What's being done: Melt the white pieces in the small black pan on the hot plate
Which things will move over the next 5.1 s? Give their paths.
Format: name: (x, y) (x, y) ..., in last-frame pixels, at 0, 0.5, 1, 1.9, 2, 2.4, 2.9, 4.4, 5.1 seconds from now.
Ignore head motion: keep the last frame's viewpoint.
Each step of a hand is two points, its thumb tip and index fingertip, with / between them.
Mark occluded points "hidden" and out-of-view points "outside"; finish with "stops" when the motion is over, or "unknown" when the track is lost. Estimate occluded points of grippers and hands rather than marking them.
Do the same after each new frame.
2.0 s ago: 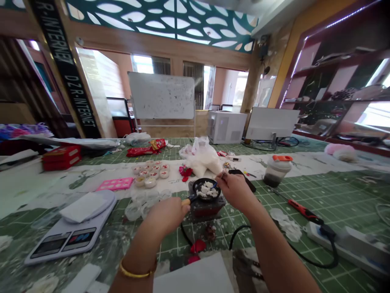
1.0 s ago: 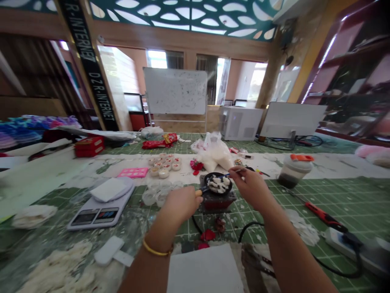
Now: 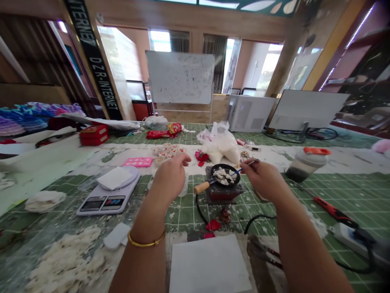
left hand: (183, 162)/(190, 164) (208, 189)/(197, 193) stops

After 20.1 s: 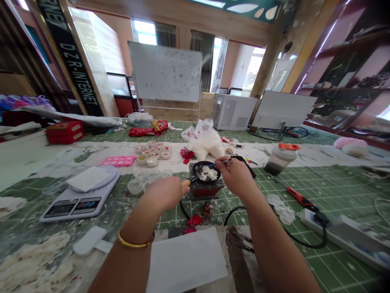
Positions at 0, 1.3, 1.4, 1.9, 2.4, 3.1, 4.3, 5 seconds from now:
right hand: (220, 163)/(217, 165) (222, 165)/(220, 168) (222, 165)/(220, 169) (224, 162)/(222, 164) (225, 163)/(223, 168) (220, 165)/(217, 169) (226, 164)/(225, 170) (215, 165)/(212, 167)

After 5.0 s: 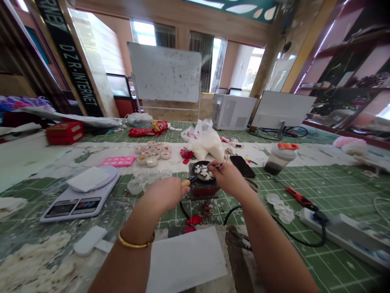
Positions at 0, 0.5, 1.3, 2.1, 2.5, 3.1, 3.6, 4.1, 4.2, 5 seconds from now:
thin metal stirring spoon: (213, 167) (218, 165) (219, 168) (220, 166) (218, 169) (216, 168) (224, 166) (218, 169) (221, 166) (216, 166)
right hand: (215, 165)/(212, 167) (217, 166)/(212, 169) (223, 166)/(221, 171) (220, 164)/(218, 169) (219, 166)/(217, 172) (218, 167)/(217, 171) (223, 164)/(221, 170) (218, 167)/(217, 172) (220, 165)/(217, 170) (217, 165)/(216, 169)

